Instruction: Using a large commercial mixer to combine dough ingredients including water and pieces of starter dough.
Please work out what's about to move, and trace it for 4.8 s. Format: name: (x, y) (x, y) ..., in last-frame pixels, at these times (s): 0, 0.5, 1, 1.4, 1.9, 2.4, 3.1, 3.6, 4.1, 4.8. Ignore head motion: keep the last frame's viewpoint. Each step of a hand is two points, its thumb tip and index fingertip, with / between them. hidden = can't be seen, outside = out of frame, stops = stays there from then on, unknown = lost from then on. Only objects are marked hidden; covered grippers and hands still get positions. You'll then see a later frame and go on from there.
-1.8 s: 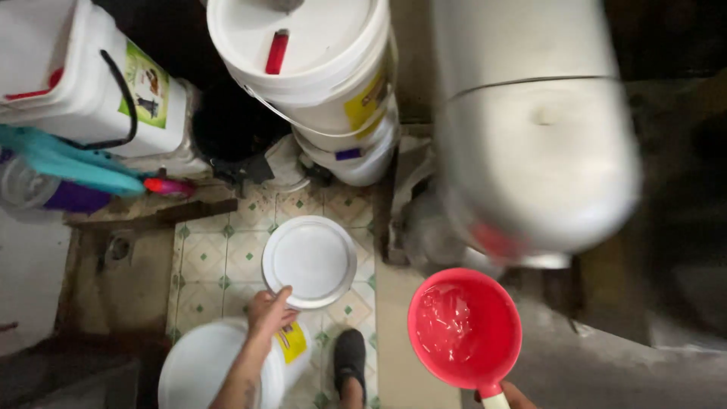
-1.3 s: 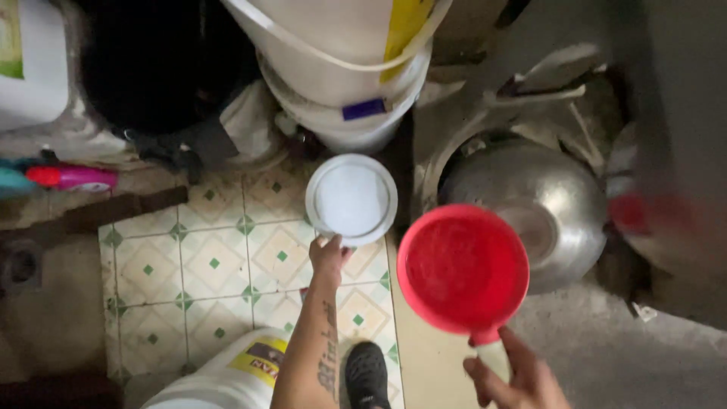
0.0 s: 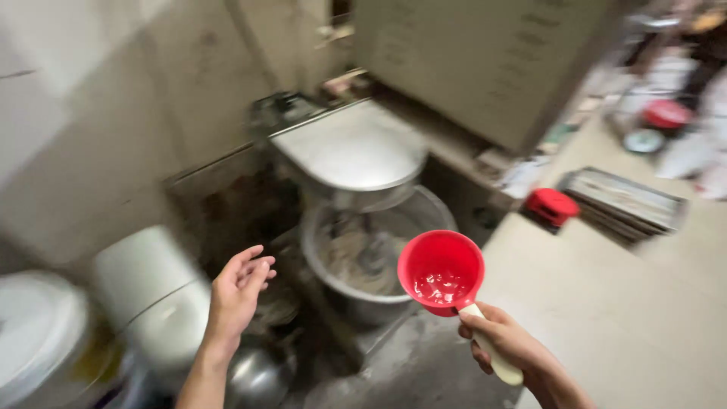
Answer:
red water scoop with cream handle: (441, 273) (495, 221) (469, 209) (460, 194) (512, 198) (692, 384) outside hidden hidden hidden
left hand: (262, 265)/(260, 250) (409, 191)/(408, 179) (389, 171)/(385, 149) (388, 170)/(384, 148) (431, 172)/(427, 155) (571, 263)/(570, 254) (622, 304)/(638, 297) (518, 230)/(512, 224) (356, 136)/(353, 117) outside
right hand: (462, 316)/(456, 318) (506, 252)/(497, 259) (477, 228)/(471, 239) (471, 216)/(471, 226) (513, 225)/(514, 240) (630, 395)/(634, 408) outside (638, 316)/(640, 315) (499, 171)/(496, 164) outside

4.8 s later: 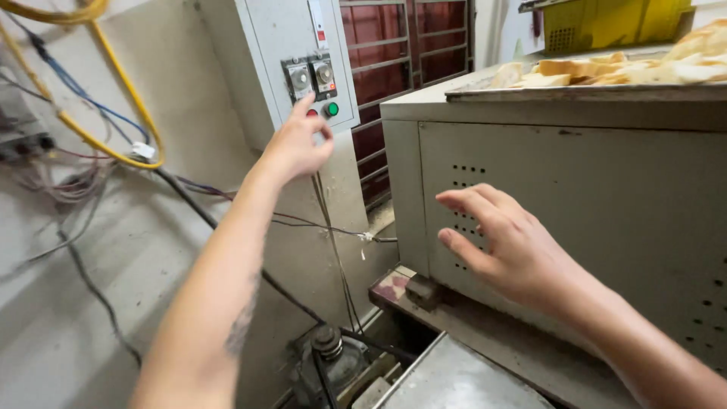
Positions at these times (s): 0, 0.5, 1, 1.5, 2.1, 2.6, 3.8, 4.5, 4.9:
left hand: (332, 147)/(332, 143) (331, 95)/(341, 85) (332, 98)/(338, 86) (372, 183)/(383, 158) outside unknown
right hand: (445, 237)/(444, 200) (415, 200)/(414, 175) (418, 206)/(419, 190) (480, 271)/(479, 251) unknown

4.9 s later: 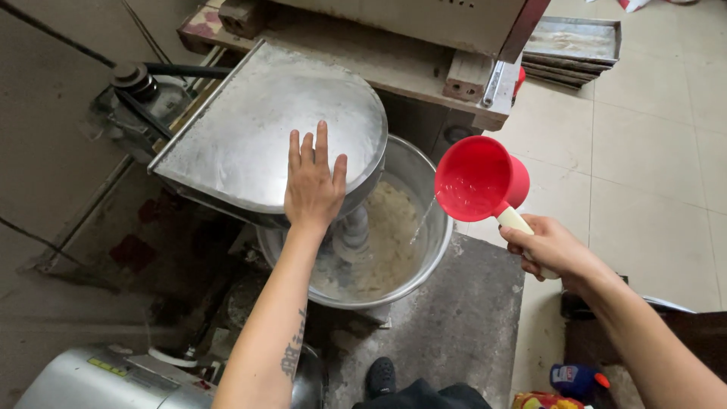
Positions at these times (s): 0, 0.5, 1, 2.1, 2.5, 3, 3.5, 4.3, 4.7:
red water scoop with cream handle: (479, 180) (481, 183) (481, 188) (478, 189) (498, 181) (686, 279) outside hidden hidden
left hand: (343, 158)/(318, 123) (342, 159)/(318, 124) (341, 159)/(317, 125) (340, 161)/(319, 127) (344, 161)/(325, 125) (530, 194)/(536, 150) (713, 251)/outside outside outside
right hand: (502, 231)/(509, 242) (506, 236)/(508, 244) (505, 240)/(508, 248) (503, 242)/(507, 251) (515, 237)/(516, 252) (654, 339)/(641, 360) outside outside outside

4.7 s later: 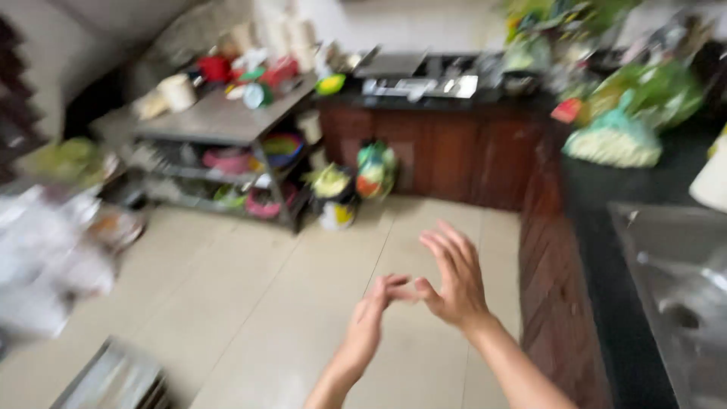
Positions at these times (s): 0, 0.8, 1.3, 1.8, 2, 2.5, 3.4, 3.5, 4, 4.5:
green plastic bag of dough pieces: (613, 141) (613, 141) (613, 141) (666, 244) (639, 250) (618, 201) (427, 217) (415, 229) outside hidden
left hand: (376, 281)/(409, 287) (392, 158)/(395, 160) (558, 120)/(564, 122) (640, 175)/(653, 177) (636, 204)/(654, 204) (635, 163)/(654, 162) (471, 229)/(465, 238) (456, 249)/(448, 256) outside unknown
right hand: (416, 271)/(428, 233) (574, 180)/(589, 176) (713, 166)/outside (698, 180)/(707, 169) (659, 194)/(669, 179) (675, 164)/(674, 175) (352, 208)/(360, 216) (319, 221)/(330, 230) outside unknown

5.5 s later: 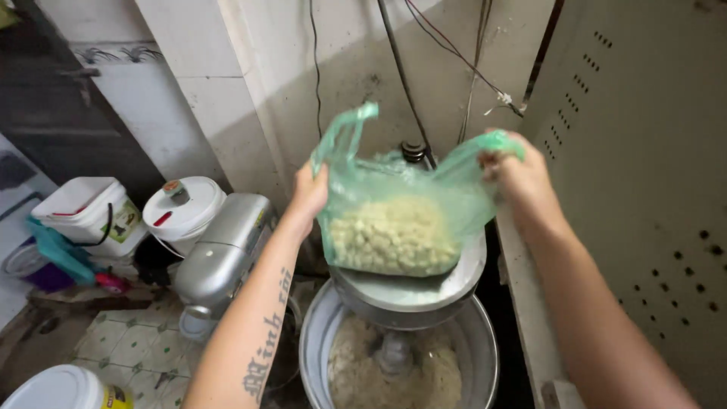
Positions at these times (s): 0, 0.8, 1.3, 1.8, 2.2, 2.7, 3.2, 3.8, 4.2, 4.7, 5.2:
green plastic bag of dough pieces: (400, 216) (375, 212) (371, 213) (368, 206) stops
handful of small dough pieces: hidden hidden hidden hidden (408, 237) (370, 184) (377, 189) (395, 240) (420, 342) hidden hidden
left hand: (324, 162)/(327, 155) (343, 224)/(343, 218) (338, 232)/(350, 216) (386, 251)/(408, 212) (385, 230)/(404, 212) (365, 177)/(363, 158) (375, 182)/(380, 167) (383, 252)/(388, 209) (401, 357)/(419, 314) (379, 342)/(386, 333) (368, 328)/(367, 324)
right hand: (500, 148)/(486, 138) (403, 231)/(411, 233) (409, 205)/(428, 188) (399, 258)/(412, 206) (422, 249)/(425, 240) (404, 237)/(418, 202) (399, 164)/(396, 168) (424, 227)/(413, 215) (464, 337)/(441, 320) (453, 352)/(450, 339) (465, 310)/(459, 302)

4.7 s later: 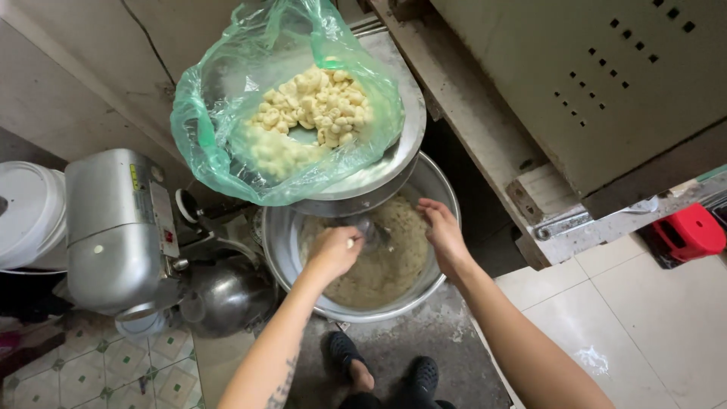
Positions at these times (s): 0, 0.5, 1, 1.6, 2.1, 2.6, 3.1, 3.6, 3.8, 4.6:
green plastic bag of dough pieces: (289, 111) (289, 111) (289, 111) (289, 111) (289, 111) (289, 109) (293, 102) (248, 82) stops
stretchy lump of starter dough: hidden hidden hidden (313, 91) (318, 82) (262, 72) (211, 7) outside (316, 30) (373, 260)
left hand: (362, 240)/(361, 228) (344, 235)/(339, 231) (344, 244)/(336, 223) (311, 121)/(306, 49) (308, 94)/(312, 78) (251, 92)/(250, 62) (207, 15)/outside outside (299, 53)/outside (369, 265)/(361, 235)
right hand: (429, 210)/(420, 200) (438, 168)/(427, 163) (349, 116)/(334, 105) (318, 126)/(320, 65) (322, 109)/(322, 62) (328, 77)/(340, 71) (316, 105)/(323, 57) outside outside (406, 221)/(406, 200)

